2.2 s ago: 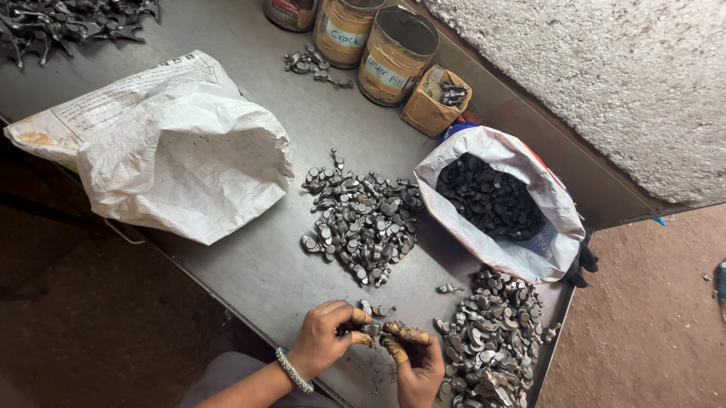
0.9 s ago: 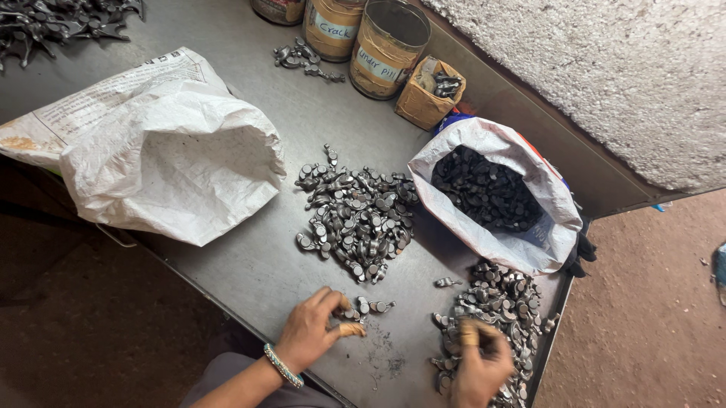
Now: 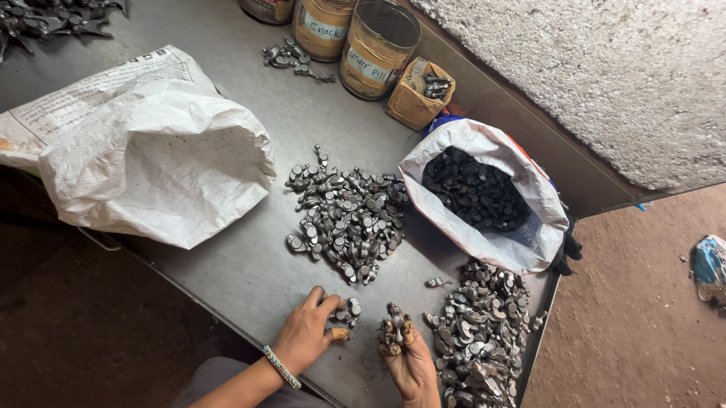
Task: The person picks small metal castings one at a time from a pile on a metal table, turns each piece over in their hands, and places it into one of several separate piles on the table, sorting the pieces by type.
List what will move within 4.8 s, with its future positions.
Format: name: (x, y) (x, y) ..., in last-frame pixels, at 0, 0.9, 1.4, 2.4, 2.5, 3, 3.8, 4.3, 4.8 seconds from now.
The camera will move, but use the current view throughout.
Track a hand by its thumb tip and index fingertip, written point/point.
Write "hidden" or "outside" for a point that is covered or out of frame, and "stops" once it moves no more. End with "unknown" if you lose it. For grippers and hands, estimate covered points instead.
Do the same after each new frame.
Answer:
small metal casting: (354, 306) (354, 306) (379, 307) hidden hidden hidden hidden hidden hidden
small metal casting: (343, 316) (346, 315) (334, 317) (353, 318) (353, 318) (367, 318) hidden hidden hidden
left hand: (341, 333)/(339, 308) (335, 325)/(332, 308) (326, 323)/(321, 311) (344, 295)/(335, 260) (323, 275)/(321, 226) (321, 272)/(329, 222) (329, 326)/(331, 267) (324, 331)/(325, 263) (349, 326)/(341, 279)
right hand: (406, 328)/(397, 321) (467, 316)/(455, 290) (365, 305)/(370, 294) (460, 315)/(470, 311) (478, 314)/(501, 314) (367, 321)/(368, 310) (461, 311)/(475, 302) (375, 323)/(380, 307) (389, 318)/(395, 309)

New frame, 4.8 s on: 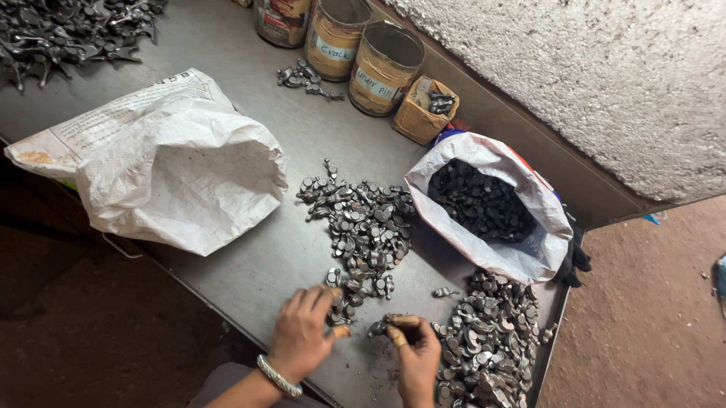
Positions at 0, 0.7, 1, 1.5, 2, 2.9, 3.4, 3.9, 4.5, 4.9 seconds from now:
small metal casting: (380, 328) (374, 338) (497, 347) hidden hidden hidden hidden hidden hidden hidden
small metal casting: hidden hidden hidden (334, 312) (360, 331) hidden hidden hidden hidden hidden
small metal casting: hidden hidden hidden hidden hidden (385, 327) (400, 334) (409, 341) hidden hidden
left hand: (347, 335)/(339, 288) (364, 343)/(363, 333) (331, 313)/(326, 283) (315, 305)/(312, 299) (337, 312)/(339, 315) (341, 350)/(335, 318) (349, 358)/(344, 327) (353, 359)/(346, 331) (343, 348)/(337, 320) (350, 368)/(355, 336)
right hand: (389, 329)/(394, 320) (387, 336)/(387, 325) (474, 327)/(487, 323) (333, 335)/(336, 291) (358, 347)/(371, 320) (475, 349)/(481, 334) (395, 343)/(405, 323) (415, 352)/(423, 334) (375, 347)/(380, 322) (471, 344)/(484, 335)

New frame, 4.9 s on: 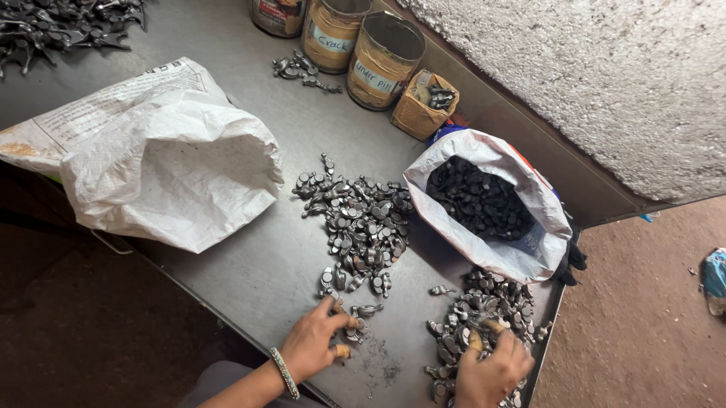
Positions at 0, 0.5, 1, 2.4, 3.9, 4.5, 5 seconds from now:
small metal casting: (368, 309) (382, 311) (403, 321) hidden hidden hidden hidden
small metal casting: hidden (357, 321) (357, 321) (413, 327) hidden hidden hidden
small metal casting: hidden (342, 343) (346, 338) (353, 328) (372, 334) (366, 322) (366, 327)
left hand: (349, 355)/(354, 323) (339, 351)/(339, 335) (348, 351)/(344, 332) (351, 339)/(346, 322) (367, 345)/(361, 324) (349, 327)/(350, 312) (354, 333)/(351, 319)
right hand: (468, 332)/(481, 322) (373, 319)/(379, 300) (409, 330)/(413, 316) (423, 335)/(422, 317) (388, 336)/(396, 325) (380, 337)/(387, 310) (379, 334)/(385, 318)

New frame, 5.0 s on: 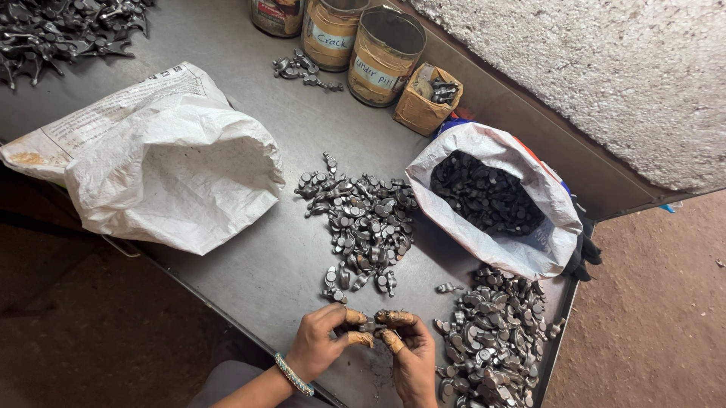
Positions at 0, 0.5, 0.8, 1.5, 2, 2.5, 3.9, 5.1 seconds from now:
small metal casting: (372, 328) (374, 333) (372, 332) (376, 332) (483, 213) hidden hidden hidden
small metal casting: hidden hidden hidden hidden hidden (378, 310) (403, 322) hidden
small metal casting: hidden hidden hidden hidden hidden (338, 288) (343, 305) (346, 302)
left hand: (360, 334)/(357, 319) (362, 329)/(359, 336) (359, 326)/(372, 338) (366, 331)/(360, 343) (341, 306)/(328, 266) (338, 311)/(339, 267) (342, 309)/(339, 294) (337, 305)/(341, 292)
right hand: (386, 334)/(392, 318) (390, 331)/(390, 318) (392, 328)/(389, 320) (390, 328)/(386, 319) (412, 286)/(424, 265) (371, 316)/(380, 298) (408, 329)/(415, 300) (495, 289)/(494, 267)

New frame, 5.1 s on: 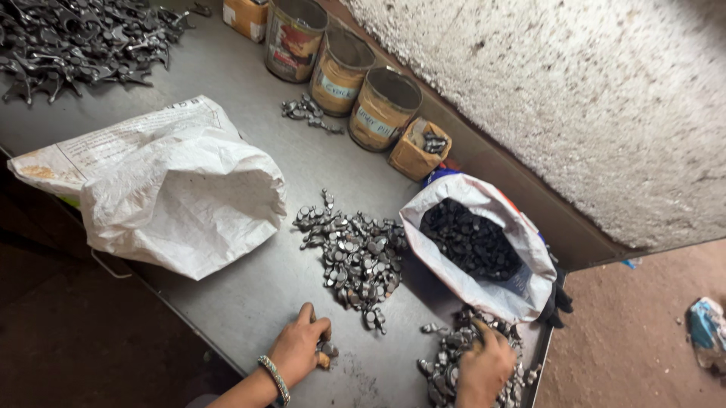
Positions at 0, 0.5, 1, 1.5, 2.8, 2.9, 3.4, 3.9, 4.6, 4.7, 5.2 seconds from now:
heap of small metal castings: (356, 258) (356, 258) (368, 257) (363, 263) (346, 306) (349, 296) stops
small metal casting: hidden hidden hidden hidden (376, 352) (375, 365) (356, 379) (377, 383) (370, 385) (370, 390) (469, 383)
left hand: (317, 351)/(324, 338) (328, 341)/(326, 332) (347, 279)/(345, 214) (365, 266)/(373, 226) (315, 378)/(299, 304) (321, 395)/(308, 314) (317, 346)/(312, 300) (353, 387)/(351, 341) (357, 390)/(353, 379) (358, 387)/(357, 381) (340, 379)/(337, 355)
right hand: (476, 342)/(476, 320) (417, 280)/(425, 274) (399, 251)/(417, 246) (379, 239)/(392, 232) (368, 364)/(378, 340) (367, 377)/(376, 358) (353, 396)/(359, 369) (383, 395)/(393, 371) (372, 399)/(375, 380) (372, 400)/(371, 385) (449, 374)/(465, 368)

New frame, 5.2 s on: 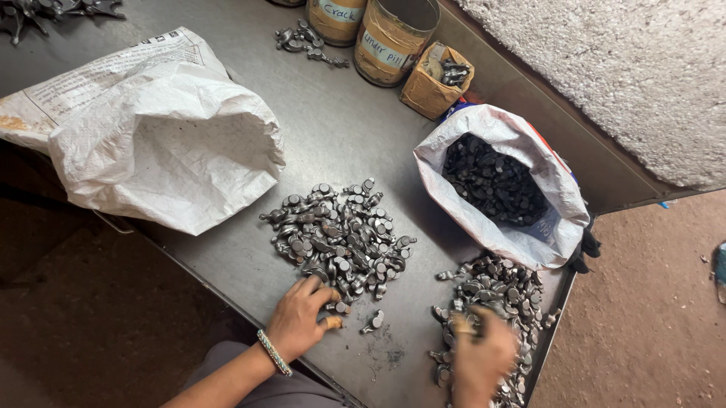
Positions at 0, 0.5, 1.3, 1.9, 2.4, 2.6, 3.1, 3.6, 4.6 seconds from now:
small metal casting: (374, 322) (382, 322) (375, 317) (477, 336) hidden hidden hidden hidden hidden
small metal casting: (338, 307) (349, 314) (346, 322) (343, 328) (354, 320) (353, 313) (365, 325) hidden hidden
left hand: (340, 322)/(336, 299) (351, 334)/(349, 307) (357, 324)/(357, 311) (347, 339)/(342, 316) (345, 326)/(332, 316) (343, 317)/(332, 311) (350, 326)/(339, 320) (355, 323)/(344, 305) (360, 329)/(356, 306)
right hand: (455, 316)/(472, 310) (389, 313)/(394, 304) (387, 323)/(385, 306) (455, 320)/(461, 313) (385, 298)/(391, 275) (374, 317)/(384, 293) (367, 336)/(370, 316) (437, 318)/(450, 306) (456, 321)/(469, 317)

